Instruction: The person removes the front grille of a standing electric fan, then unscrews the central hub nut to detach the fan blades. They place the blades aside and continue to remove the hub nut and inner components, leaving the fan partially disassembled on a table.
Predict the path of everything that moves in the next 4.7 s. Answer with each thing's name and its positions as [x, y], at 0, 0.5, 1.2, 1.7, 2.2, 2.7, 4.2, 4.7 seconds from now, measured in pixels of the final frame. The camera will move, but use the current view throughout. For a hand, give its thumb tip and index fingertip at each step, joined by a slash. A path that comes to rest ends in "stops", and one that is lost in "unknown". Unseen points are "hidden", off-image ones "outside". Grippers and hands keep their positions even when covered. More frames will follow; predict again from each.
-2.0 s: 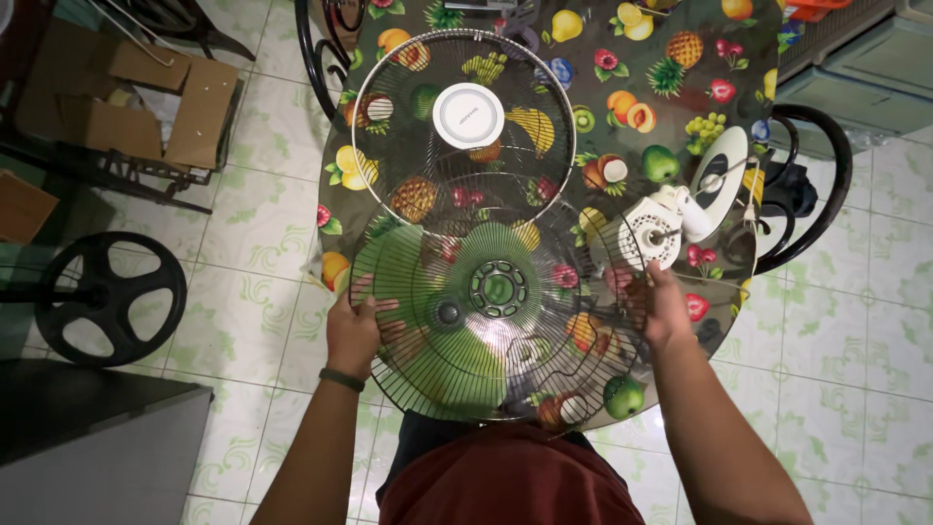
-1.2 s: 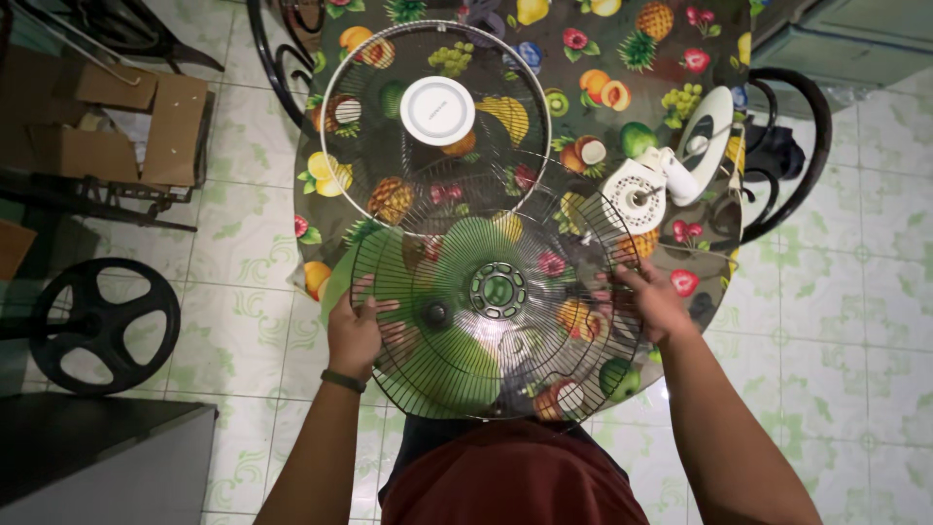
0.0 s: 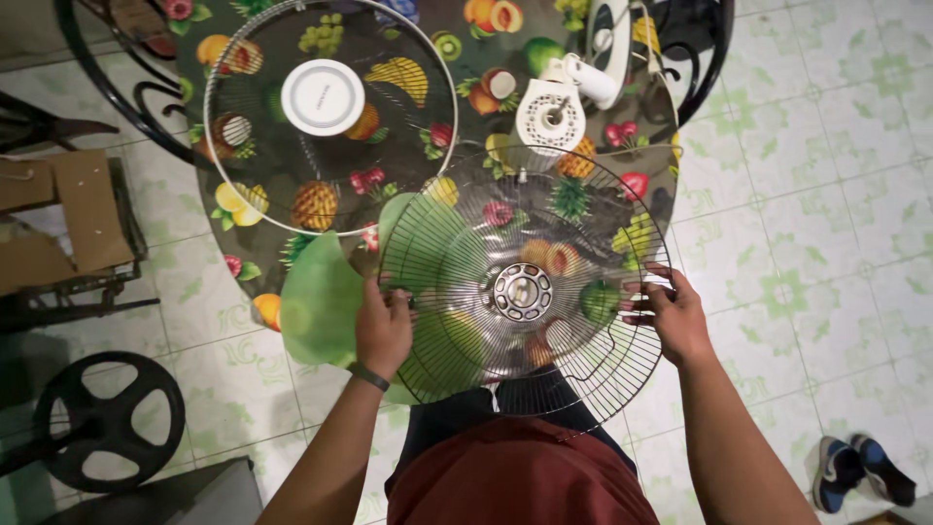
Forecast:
black wire fan grille: [522, 292] [605, 292] [627, 268] [627, 265] [626, 264] [618, 270] [596, 272] [594, 272]
left hand: [400, 292]/[389, 273] [498, 291]/[483, 265] [545, 258]/[514, 228] [544, 254]/[516, 220] [543, 281]/[528, 240] [482, 294]/[470, 270] [488, 304]/[477, 283] [488, 289]/[482, 260]
right hand: [651, 283]/[647, 267] [724, 293]/[718, 277] [731, 287]/[728, 274] [723, 293]/[721, 281] [724, 295]/[726, 285] [734, 289]/[761, 257] [649, 331]/[649, 306] [672, 328]/[700, 299]

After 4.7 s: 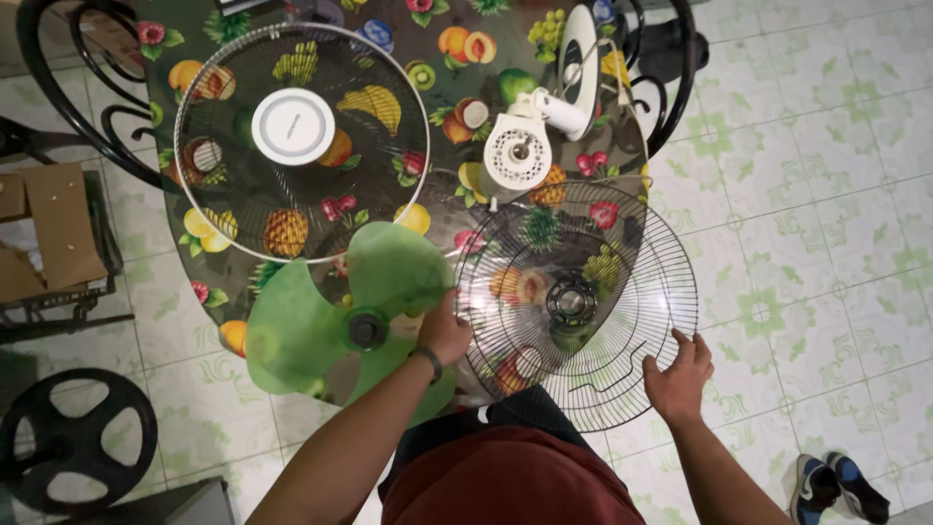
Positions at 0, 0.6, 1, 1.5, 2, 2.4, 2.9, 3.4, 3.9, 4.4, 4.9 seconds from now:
black wire fan grille: [570, 302] [574, 298] [575, 297] [575, 297] [574, 296] [571, 299] [599, 304] [608, 257] [542, 168] [520, 174] [524, 174]
left hand: [461, 319]/[457, 288] [468, 289]/[466, 268] [462, 278]/[466, 254] [469, 272]/[465, 247] [464, 266]/[469, 236] [457, 275]/[468, 248] [506, 269]/[488, 243] [488, 234]/[465, 206] [399, 179]/[362, 156] [397, 186]/[365, 168] [407, 187]/[373, 162]
right hand: [649, 359]/[677, 330] [650, 356]/[676, 329] [649, 355]/[676, 329] [649, 353]/[677, 324] [652, 347]/[680, 316] [666, 345]/[689, 334] [701, 349]/[723, 343] [732, 293]/[765, 279] [688, 165]/[721, 133] [640, 169]/[664, 143] [636, 174]/[674, 142]

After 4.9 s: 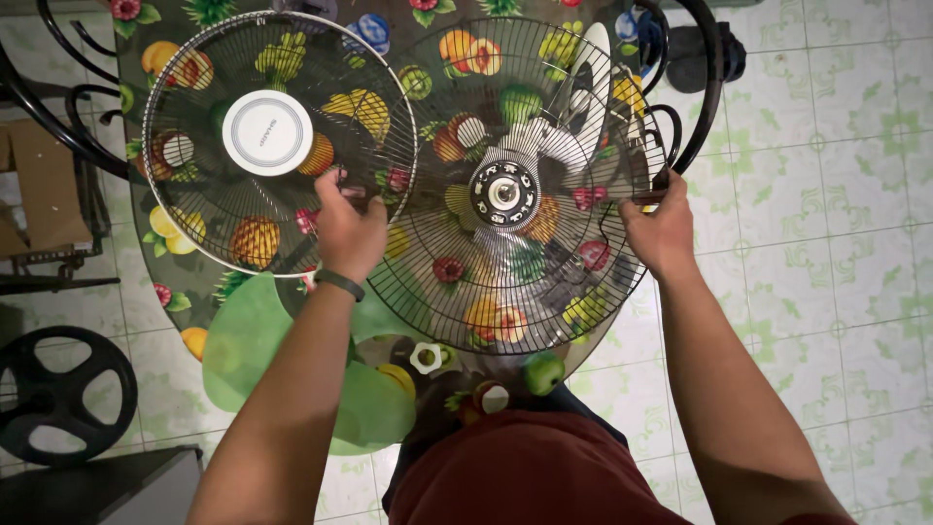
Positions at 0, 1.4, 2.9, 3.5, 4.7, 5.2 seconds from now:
black wire fan grille: [504, 194] [498, 198] [497, 257] [498, 256] [487, 275] [484, 274]
white fan motor and stand: [539, 149] [531, 149] [524, 199] stops
left hand: [377, 199]/[342, 170] [477, 231]/[477, 185] [481, 292]/[475, 240] [482, 291]/[478, 242] [364, 371]/[333, 329] [360, 392]/[357, 376]
right hand: [626, 203]/[671, 171] [492, 210]/[505, 189] [641, 263]/[634, 263] [636, 263]/[636, 264] [489, 347]/[491, 300] [462, 401]/[460, 376]

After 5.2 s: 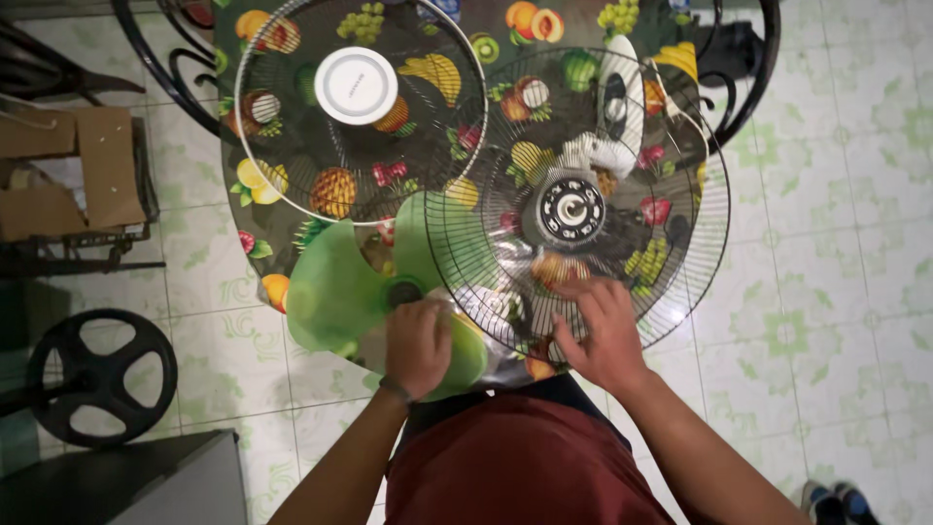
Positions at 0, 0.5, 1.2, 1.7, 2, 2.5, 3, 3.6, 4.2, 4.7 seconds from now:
white plastic hub nut: hidden hidden hidden hidden hidden [446, 343] [470, 292] [483, 265] [522, 231] [564, 209]
left hand: [445, 322]/[443, 306] [497, 322]/[496, 307] [496, 312]/[496, 298] [521, 340]/[512, 287] [508, 349]/[504, 295] [457, 361]/[446, 320] [482, 321]/[464, 269] [486, 288]/[481, 239] [535, 251]/[530, 199] [577, 223]/[576, 171]
right hand: [559, 318]/[560, 292] [533, 400]/[538, 398] [538, 385]/[538, 371] [520, 338]/[519, 320] [507, 334]/[497, 331] [458, 348]/[446, 343] [479, 327]/[462, 312] [508, 288]/[509, 257] [531, 253]/[539, 218] [561, 232]/[584, 192]

